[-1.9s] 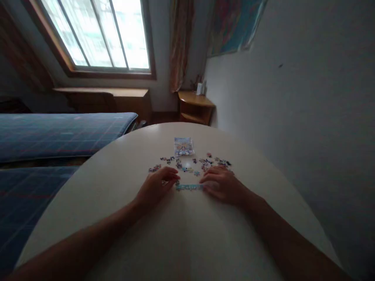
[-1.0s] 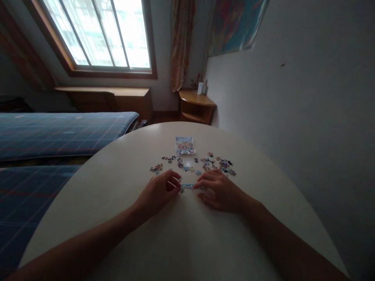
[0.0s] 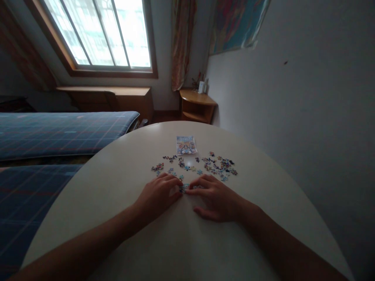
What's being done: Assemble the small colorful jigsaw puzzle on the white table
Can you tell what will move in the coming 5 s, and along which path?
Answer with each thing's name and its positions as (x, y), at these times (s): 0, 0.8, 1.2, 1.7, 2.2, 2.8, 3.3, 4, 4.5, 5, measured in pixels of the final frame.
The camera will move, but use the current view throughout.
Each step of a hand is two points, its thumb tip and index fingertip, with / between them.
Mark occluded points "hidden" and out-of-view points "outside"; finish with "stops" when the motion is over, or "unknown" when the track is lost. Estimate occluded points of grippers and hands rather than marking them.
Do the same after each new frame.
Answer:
left hand: (178, 193)/(182, 188) (184, 195)/(186, 193) (184, 195)/(185, 195) (186, 193)/(185, 195) (183, 189)/(187, 189) (183, 190)/(182, 192) (181, 188)/(182, 187) (175, 177)/(177, 172) (175, 177)/(180, 173) (177, 177)/(182, 174)
right hand: (195, 211)/(185, 195) (194, 192)/(193, 193) (194, 192)/(193, 193) (193, 189)/(192, 189) (207, 185)/(198, 181) (214, 179)/(205, 175) (213, 180)/(203, 175) (216, 172)/(207, 166) (214, 173)/(205, 166) (212, 174)/(203, 167)

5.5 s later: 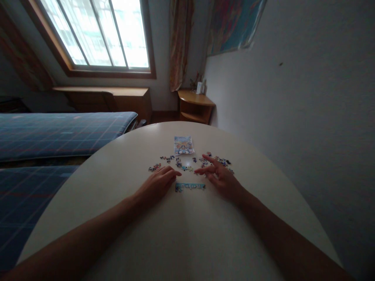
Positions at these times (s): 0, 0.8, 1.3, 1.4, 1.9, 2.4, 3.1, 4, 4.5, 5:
small multicolored puzzle piece: (178, 175) (188, 183) (188, 184) (187, 184) (189, 184) (204, 185) (202, 187) stops
left hand: (175, 177)/(181, 176) (186, 186)/(184, 184) (184, 185)/(185, 186) (184, 184)/(183, 185) (187, 186)/(182, 187) (187, 201)/(195, 190) (186, 200)/(193, 189) stops
right hand: (205, 173)/(201, 156) (192, 187)/(191, 185) (193, 184)/(191, 182) (192, 185)/(190, 181) (192, 187)/(188, 184) (208, 187)/(205, 184) (206, 189)/(201, 187) (204, 190)/(200, 185) (204, 191)/(201, 189) (205, 187)/(203, 189)

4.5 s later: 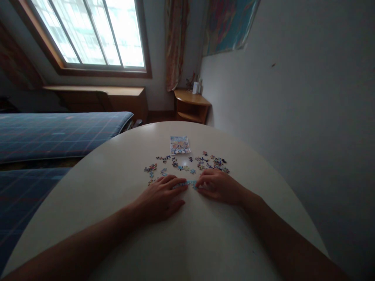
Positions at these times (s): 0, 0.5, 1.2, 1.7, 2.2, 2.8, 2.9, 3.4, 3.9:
assembled blue puzzle strip: (187, 183) (187, 183) (187, 185) (190, 188) (190, 187) (190, 187) (191, 186) (193, 186) (194, 187)
small multicolored puzzle piece: (197, 187) (197, 187) (198, 189) (201, 192) (201, 192) (202, 192) (203, 191) (206, 191) (207, 192)
left hand: (181, 201)/(189, 188) (181, 201)/(189, 188) (182, 201)/(190, 193) (183, 203)/(192, 197) (183, 203)/(190, 197) (182, 202)/(191, 197) (183, 202)/(191, 197) (179, 196)/(187, 194) (180, 198)/(187, 195)
right hand: (200, 190)/(197, 189) (201, 187)/(199, 189) (207, 169)/(203, 166) (206, 176)/(204, 172) (206, 178)/(203, 175) (207, 178)/(204, 175) (207, 179)/(203, 174) (207, 181)/(205, 178) (206, 182)/(203, 175)

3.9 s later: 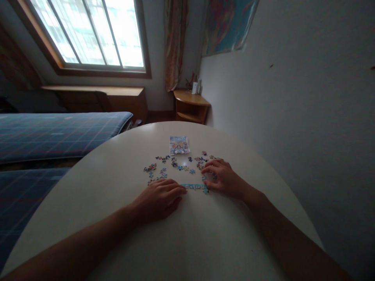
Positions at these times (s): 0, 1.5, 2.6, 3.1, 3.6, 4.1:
small light blue puzzle piece: (204, 178) (203, 179) (190, 187) (191, 188) (192, 190) (191, 192)
left hand: (180, 198)/(187, 195) (181, 199)/(186, 198) (180, 204)/(187, 200) (181, 201)/(185, 201) stops
right hand: (205, 181)/(202, 175) (204, 181)/(204, 178) (195, 189)/(190, 187) (192, 191)/(189, 187) (194, 195)/(189, 188) (194, 197)/(191, 191)

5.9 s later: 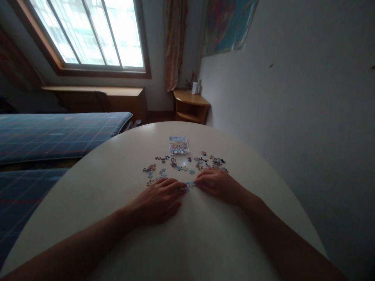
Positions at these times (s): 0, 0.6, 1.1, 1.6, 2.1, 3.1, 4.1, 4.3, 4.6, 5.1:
small light blue puzzle piece: hidden (215, 177) (210, 181) (211, 185) (208, 188) (197, 186) (193, 187) (192, 187) (188, 186) (186, 185)
right hand: (199, 184)/(195, 185) (219, 172)/(219, 174) (213, 182)/(213, 181) (214, 186)/(211, 185) (210, 188)/(210, 189) (199, 187)/(196, 184) (194, 188)/(194, 185) (194, 188)/(194, 185) (190, 188)/(189, 185) (189, 188)/(190, 186)

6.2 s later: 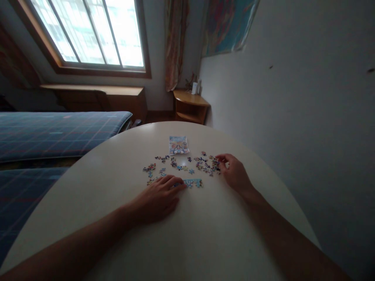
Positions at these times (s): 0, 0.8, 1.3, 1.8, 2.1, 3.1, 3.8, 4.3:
small multicolored puzzle piece: (199, 185) (200, 187) (201, 187) (202, 190) (202, 192) (196, 193) (196, 193) hidden
small sky blue puzzle piece: (191, 171) (192, 172) (204, 177) (204, 178) (204, 178) (204, 178) (204, 178) hidden
small pale blue puzzle piece: (163, 174) (163, 174) (163, 174) (163, 174) (163, 174) (163, 174) (166, 175) (180, 179)
left hand: (176, 198)/(188, 188) (176, 198)/(187, 190) (177, 199)/(189, 191) (177, 200)/(190, 193) (177, 200)/(190, 194) (163, 176)/(163, 175) (165, 176)/(166, 173) (177, 179)/(176, 179)
right hand: (222, 162)/(215, 158) (197, 178)/(191, 175) (206, 171)/(201, 167) (220, 164)/(211, 157) (219, 162)/(216, 160) (218, 163)/(216, 160) (218, 161)/(216, 159) (184, 186)/(181, 178)

